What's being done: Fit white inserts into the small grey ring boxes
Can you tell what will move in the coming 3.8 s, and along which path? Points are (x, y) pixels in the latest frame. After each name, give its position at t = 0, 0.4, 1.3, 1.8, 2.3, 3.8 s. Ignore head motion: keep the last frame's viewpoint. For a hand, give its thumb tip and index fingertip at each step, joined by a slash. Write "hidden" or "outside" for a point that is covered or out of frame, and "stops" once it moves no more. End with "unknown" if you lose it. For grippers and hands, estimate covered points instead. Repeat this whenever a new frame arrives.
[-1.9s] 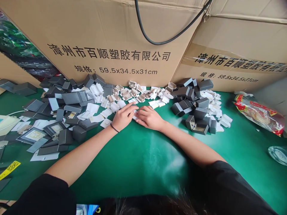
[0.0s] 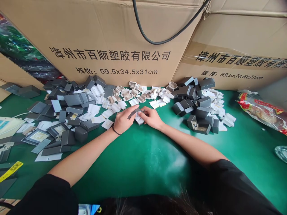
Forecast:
grey ring box: (136, 115) (136, 114) (136, 114) (136, 113) (137, 112) (142, 113)
left hand: (134, 113)/(138, 105) (137, 112)/(136, 105) (136, 111)/(135, 106) (134, 111)/(135, 105) (137, 112)/(132, 106) (139, 119)/(141, 114)
right hand: (138, 113)/(140, 114) (139, 111)/(141, 114) (138, 112)/(140, 114) (141, 114)/(139, 109) (138, 116)/(140, 102) (138, 116)/(138, 114)

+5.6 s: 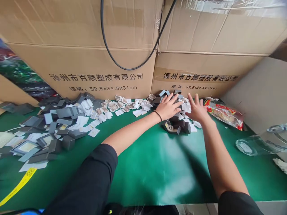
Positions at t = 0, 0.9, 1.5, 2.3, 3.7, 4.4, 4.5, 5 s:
grey ring box: (68, 142) (83, 134) (73, 133) (123, 115) stops
white folded hinge liner: hidden hidden (94, 123) (130, 111) (126, 119) (125, 119) (124, 118) (124, 117)
left hand: (178, 111)/(180, 105) (86, 132)/(79, 132) (80, 127)/(79, 125) (118, 112)/(124, 112) (123, 121)/(125, 112) stops

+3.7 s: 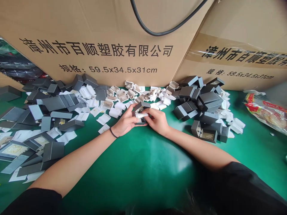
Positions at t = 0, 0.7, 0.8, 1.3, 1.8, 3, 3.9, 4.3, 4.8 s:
grey ring box: (140, 113) (141, 113) (140, 113) (140, 113) (140, 112) (140, 111) (138, 112) (135, 114) (102, 137)
white folded hinge liner: (142, 115) (141, 116) (141, 114) (139, 112) (139, 112) (138, 110) (136, 111) (134, 113) (104, 132)
left hand: (140, 120)/(141, 105) (140, 118)/(142, 104) (140, 117)/(142, 104) (140, 117)/(142, 104) (140, 117)/(142, 104) (138, 117)/(141, 103) (137, 118)/(140, 104) (136, 118)/(137, 105) (107, 133)/(108, 120)
right hand: (146, 115)/(143, 115) (147, 114)/(141, 114) (147, 114)/(141, 111) (149, 114)/(140, 108) (148, 116)/(139, 110) (148, 118)/(138, 116) (146, 119)/(136, 115) (154, 110)/(146, 106) (148, 108)/(142, 108)

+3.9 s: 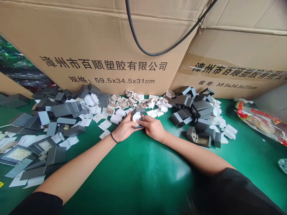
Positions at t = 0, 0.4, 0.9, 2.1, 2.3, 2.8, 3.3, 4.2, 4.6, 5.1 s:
grey ring box: (138, 118) (135, 120) (107, 139) (99, 135) (101, 133) (127, 116) (126, 115) (128, 116) (136, 120) (138, 120)
white folded hinge liner: (136, 117) (134, 119) (107, 137) (98, 133) (100, 132) (127, 114) (127, 113) (128, 116) (135, 121) (137, 121)
white box insert: hidden hidden (145, 112) (116, 131) (121, 125) (136, 116) (137, 117) stops
left hand: (137, 124)/(139, 111) (136, 123)/(137, 112) (109, 137)/(111, 126) (101, 136)/(100, 123) (105, 137)/(105, 125) (129, 117)/(130, 108) (129, 115)/(131, 109) (131, 120)/(131, 109) (131, 114)/(139, 113) (134, 118)/(137, 116)
right hand: (145, 125)/(136, 121) (153, 116)/(146, 112) (147, 114)/(141, 115) (117, 132)/(123, 129) (124, 128)/(126, 128) (137, 120)/(134, 118) (139, 117)/(140, 112) (141, 117)/(139, 112) (142, 117)/(137, 116) (142, 114)/(139, 113)

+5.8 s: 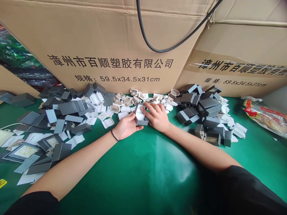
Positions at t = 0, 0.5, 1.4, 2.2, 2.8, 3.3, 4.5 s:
grey ring box: (141, 115) (136, 120) (102, 129) (108, 137) (112, 133) (110, 132) (124, 121)
white folded hinge liner: (140, 117) (136, 122) (102, 131) (108, 138) (112, 134) (111, 133) (126, 122)
white box insert: (140, 110) (136, 116) (99, 124) (108, 131) (111, 127) (109, 126) (122, 116)
white box insert: hidden hidden hidden hidden (126, 109) (132, 103) (156, 111)
left hand: (136, 113)/(140, 111) (135, 111)/(142, 111) (103, 124)/(109, 123) (108, 128)/(117, 129) (112, 127)/(118, 125) (110, 128)/(117, 124) (126, 117)/(130, 111)
right hand: (147, 115)/(140, 109) (143, 121)/(136, 113) (139, 125)/(144, 129) (99, 117)/(98, 113) (123, 116)/(122, 112) (132, 110)/(129, 109) (159, 106)/(154, 109)

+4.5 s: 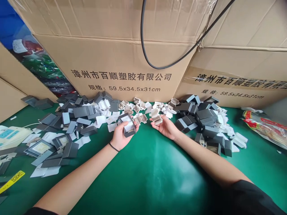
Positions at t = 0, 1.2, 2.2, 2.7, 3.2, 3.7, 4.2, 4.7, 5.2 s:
grey ring box: (127, 125) (132, 129) (136, 139) (136, 139) (136, 138) (137, 141) stops
white folded hinge liner: (128, 126) (132, 130) (136, 140) (136, 139) (136, 139) (137, 141) stops
white box insert: (126, 120) (132, 123) hidden hidden hidden hidden hidden hidden hidden
white box insert: (157, 117) (151, 119) (151, 127) (152, 126) (154, 129) (153, 129) (154, 129) (154, 129) (152, 128)
left hand: (129, 122)/(133, 116) (133, 125)/(138, 124) (140, 135)/(146, 127) (140, 135)/(146, 130) (139, 134)/(145, 129) (140, 136)/(147, 127) (140, 137)/(148, 128) (141, 138)/(147, 128) (141, 137)/(146, 125)
right hand: (159, 113)/(154, 115) (153, 124)/(150, 117) (149, 131)/(147, 125) (148, 131)/(148, 127) (148, 131)/(150, 130) (148, 131)/(148, 129) (149, 130)/(150, 130) (149, 130)/(149, 129) (149, 130)/(148, 126)

